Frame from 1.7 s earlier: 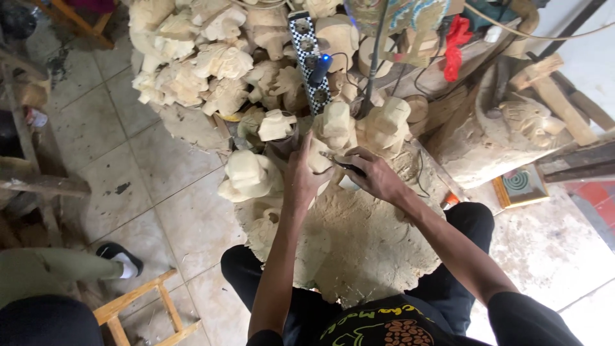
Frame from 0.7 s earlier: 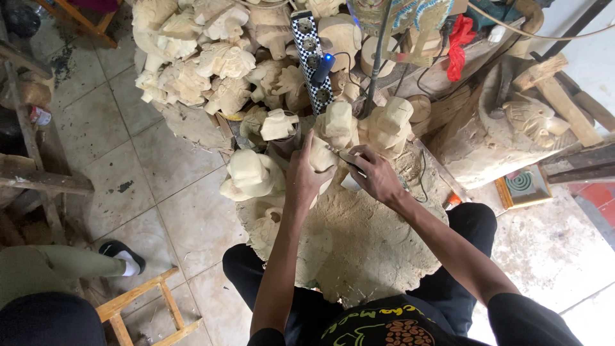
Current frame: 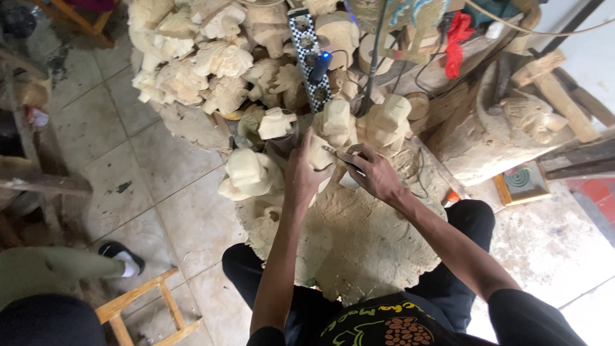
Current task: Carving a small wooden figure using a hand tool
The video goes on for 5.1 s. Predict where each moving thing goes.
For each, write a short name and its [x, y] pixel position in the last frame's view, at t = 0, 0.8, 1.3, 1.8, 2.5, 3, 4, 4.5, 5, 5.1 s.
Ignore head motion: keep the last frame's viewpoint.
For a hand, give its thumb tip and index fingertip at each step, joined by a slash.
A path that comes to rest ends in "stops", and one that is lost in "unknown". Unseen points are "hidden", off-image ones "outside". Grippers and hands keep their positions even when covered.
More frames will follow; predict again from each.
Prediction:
right hand: [348, 166]/[343, 161] [346, 172]/[340, 166] [344, 172]/[339, 165] [342, 177]/[336, 169] [351, 164]/[346, 157] [349, 169]/[343, 159] stops

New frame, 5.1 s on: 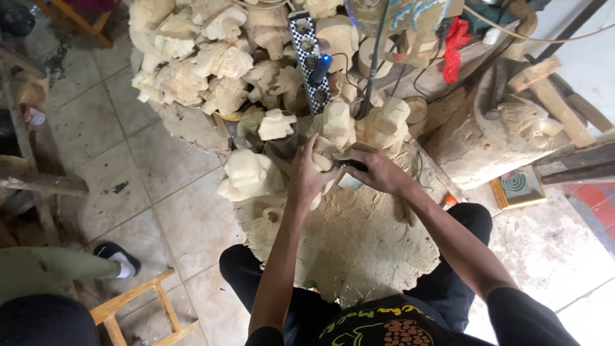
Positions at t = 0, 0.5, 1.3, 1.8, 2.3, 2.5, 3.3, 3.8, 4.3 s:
right hand: [345, 172]/[341, 166] [345, 161]/[340, 152] [341, 163]/[340, 157] [338, 165]/[337, 159] [339, 169]/[339, 163] [340, 170]/[338, 164] [343, 161]/[340, 154] [340, 167]/[336, 160] [341, 169]/[337, 162]

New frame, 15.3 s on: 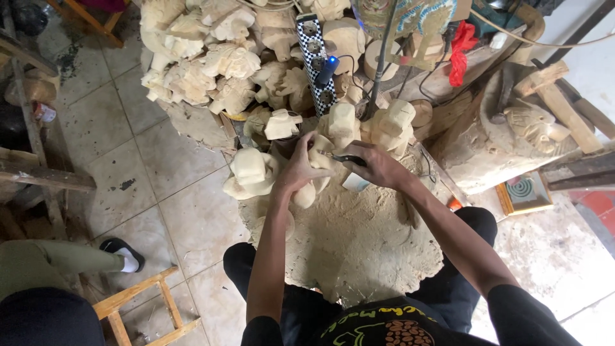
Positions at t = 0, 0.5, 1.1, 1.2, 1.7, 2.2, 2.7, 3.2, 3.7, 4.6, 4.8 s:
right hand: [343, 168]/[343, 165] [348, 163]/[348, 159] [342, 162]/[342, 153] [341, 160]/[343, 153] [341, 157]/[339, 151] [341, 158]/[341, 155] [343, 158]/[340, 156] [343, 160]/[342, 158] [340, 166]/[339, 163] [343, 157]/[344, 154] [342, 155]/[343, 152]

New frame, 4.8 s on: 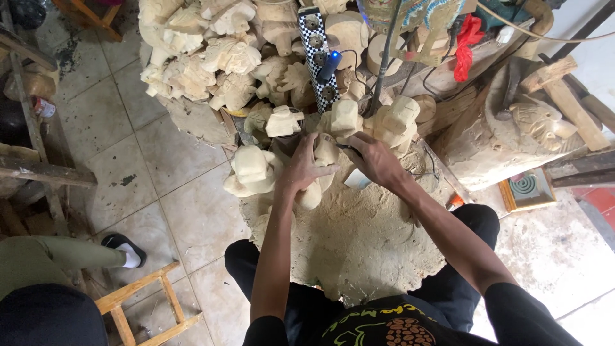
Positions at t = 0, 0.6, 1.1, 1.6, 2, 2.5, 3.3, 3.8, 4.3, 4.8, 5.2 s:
black-handled carving knife: [348, 147] [347, 151] [347, 154] [346, 153] [348, 147] [348, 149] [347, 153] [348, 156] [359, 141] [352, 148] [348, 153]
left hand: [340, 170]/[322, 133] [340, 171]/[322, 132] [341, 171]/[322, 130] [341, 169]/[321, 130] [340, 169]/[322, 132] [339, 172]/[324, 133] [343, 172]/[325, 131] [343, 171]/[325, 131] [344, 172]/[324, 130] [344, 175]/[322, 132] [344, 184]/[323, 142]

